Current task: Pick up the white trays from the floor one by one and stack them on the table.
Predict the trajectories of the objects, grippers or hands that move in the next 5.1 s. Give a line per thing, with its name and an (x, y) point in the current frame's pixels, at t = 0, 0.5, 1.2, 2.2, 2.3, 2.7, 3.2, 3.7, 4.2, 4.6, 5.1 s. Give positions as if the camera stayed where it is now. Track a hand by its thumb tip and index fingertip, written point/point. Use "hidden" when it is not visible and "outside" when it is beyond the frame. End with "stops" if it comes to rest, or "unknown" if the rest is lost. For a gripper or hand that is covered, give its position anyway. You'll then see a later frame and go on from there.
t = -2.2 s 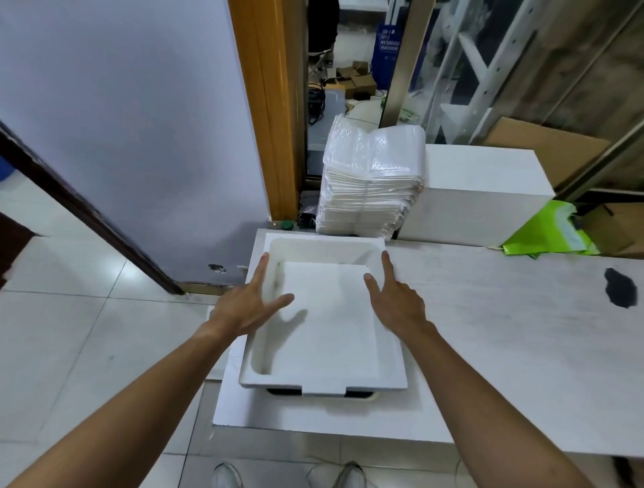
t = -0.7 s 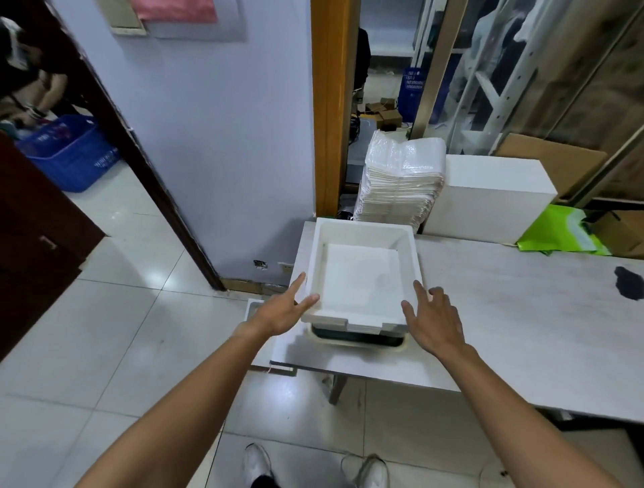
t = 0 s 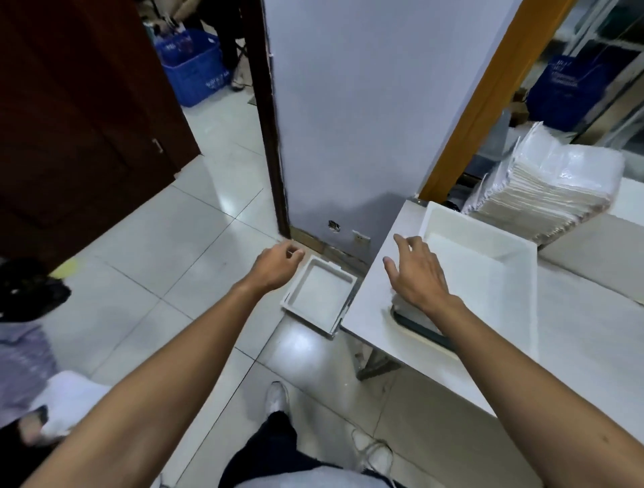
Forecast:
white plastic tray: (320, 294) (320, 294) (320, 294) (320, 294) (320, 294) (319, 287) (319, 285) (326, 257) (320, 214) (357, 171) (459, 173)
left hand: (303, 250)/(301, 256) (266, 266)/(263, 276) (279, 275)/(275, 278) (300, 294)/(290, 288) (304, 299)/(292, 288) (306, 302)/(293, 285) (304, 282)/(295, 288) (297, 256)/(292, 258) (278, 218)/(273, 222) (298, 179)/(293, 182) (381, 172)/(375, 176)
right hand: (387, 256)/(398, 236) (317, 280)/(325, 266) (300, 310)/(322, 300) (324, 317)/(338, 315) (326, 314)/(340, 312) (333, 310)/(338, 310) (345, 305)/(348, 300) (355, 279)/(360, 274) (358, 248)/(374, 224) (411, 209)/(429, 172) (532, 222)/(557, 185)

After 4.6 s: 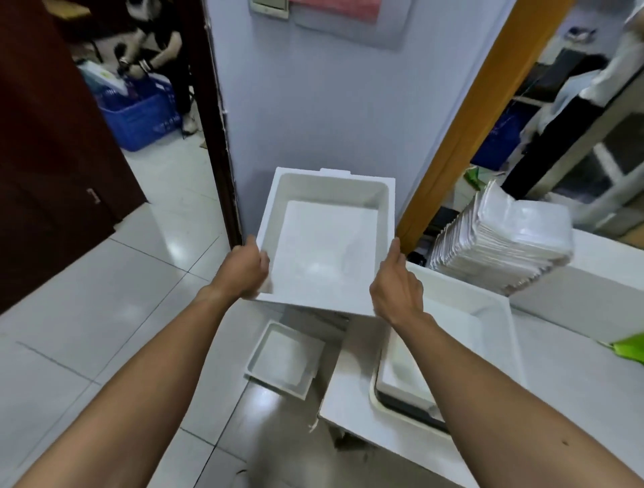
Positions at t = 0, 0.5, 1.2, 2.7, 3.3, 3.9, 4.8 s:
white plastic tray: (326, 240) (430, 245) (511, 273) (512, 311) (539, 277) (515, 262) (516, 329)
left hand: (261, 250)/(254, 254) (355, 247)/(348, 250) (433, 262)/(420, 268) (433, 275)/(426, 277) (463, 294)/(405, 254) (407, 273)/(421, 260) (435, 238)/(428, 251)
right hand: (388, 278)/(402, 239) (516, 294)/(533, 255) (606, 326)/(643, 285) (631, 337)/(628, 359) (612, 348)/(593, 344) outside/(627, 332) outside

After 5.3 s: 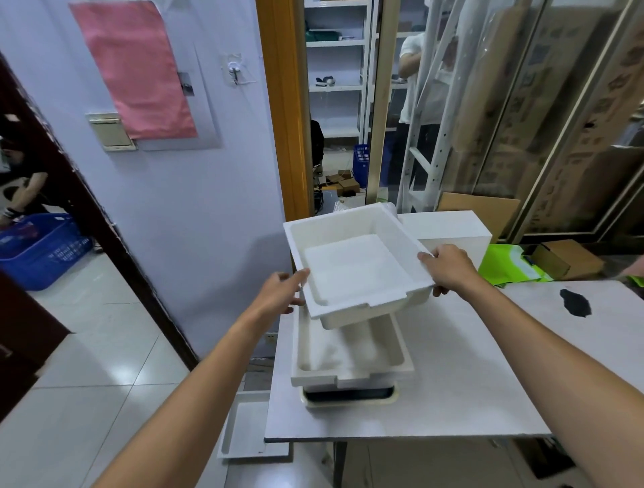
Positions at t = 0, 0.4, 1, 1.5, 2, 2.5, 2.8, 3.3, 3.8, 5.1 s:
white plastic tray: (354, 264) (356, 287) (348, 314) (346, 319) (346, 323) (346, 325) (345, 328) (344, 330) (346, 330) (360, 329)
left hand: (308, 269)/(298, 278) (310, 301)/(315, 295) (304, 325)/(297, 319) (297, 326)/(293, 316) (295, 335)/(290, 310) (296, 343)/(292, 313) (296, 347)/(293, 315) (297, 351)/(292, 319) (300, 351)/(288, 319) (183, 380)/(183, 389)
right hand: (423, 255)/(430, 272) (420, 286)/(424, 292) (407, 312)/(402, 297) (402, 318)/(397, 302) (400, 323)/(396, 302) (401, 338)/(397, 305) (401, 345)/(400, 308) (401, 343)/(401, 307) (401, 349)/(399, 309) (250, 352)/(255, 346)

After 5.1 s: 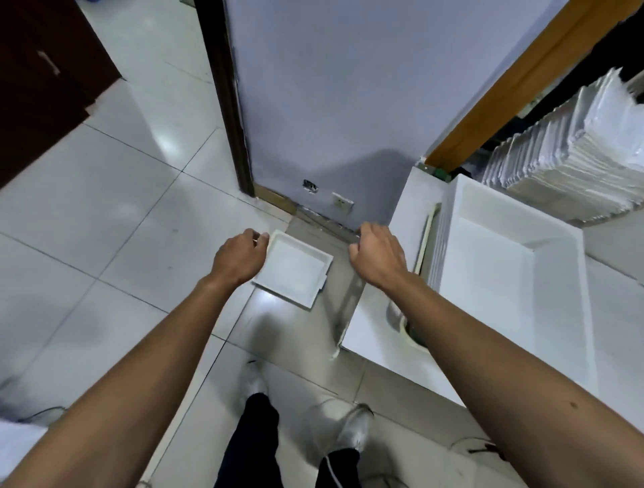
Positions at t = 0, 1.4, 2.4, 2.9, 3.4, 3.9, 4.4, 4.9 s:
white plastic tray: (293, 269) (293, 269) (287, 263) (284, 225) (289, 181) (380, 141) (582, 136) outside
left hand: (264, 233)/(258, 238) (264, 273)/(254, 268) (263, 271)/(251, 267) (242, 235)/(235, 225) (216, 201)/(210, 194) (272, 153)/(275, 155) (410, 115)/(395, 110) (548, 180)/(533, 179)
right hand: (357, 243)/(362, 235) (304, 285)/(320, 290) (314, 291)/(315, 293) (315, 256)/(317, 257) (338, 227)/(330, 222) (453, 211)/(460, 194) (625, 247)/(614, 240) outside

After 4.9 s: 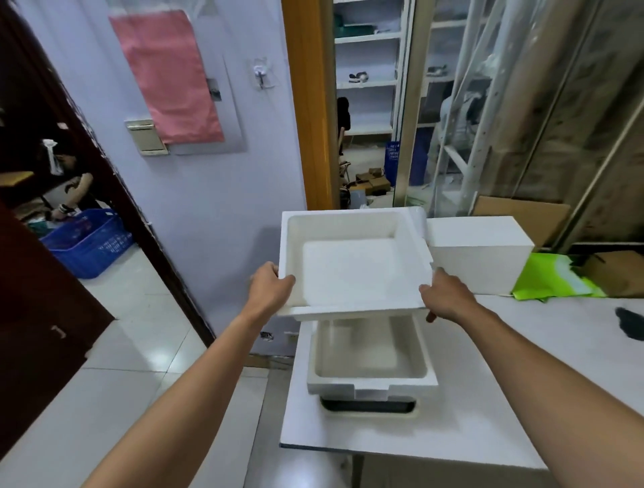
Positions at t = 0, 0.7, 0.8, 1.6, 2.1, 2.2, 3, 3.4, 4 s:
white plastic tray: (352, 263) (384, 272) (382, 274) (375, 323) (367, 323) (364, 321) (372, 312) (365, 312) (365, 323)
left hand: (289, 277)/(283, 280) (310, 282)/(306, 282) (307, 282)/(303, 281) (302, 295)/(298, 296) (294, 307)/(278, 292) (304, 311)/(283, 292) (319, 335)/(325, 325) (314, 327)/(315, 318) (311, 335)/(314, 330)
right hand: (427, 287)/(430, 283) (455, 273)/(477, 258) (453, 268)/(471, 256) (438, 283)/(456, 293) (435, 293)/(450, 310) (435, 297)/(447, 315) (437, 317)/(440, 331) (426, 318)/(428, 329) (429, 339)/(430, 348)

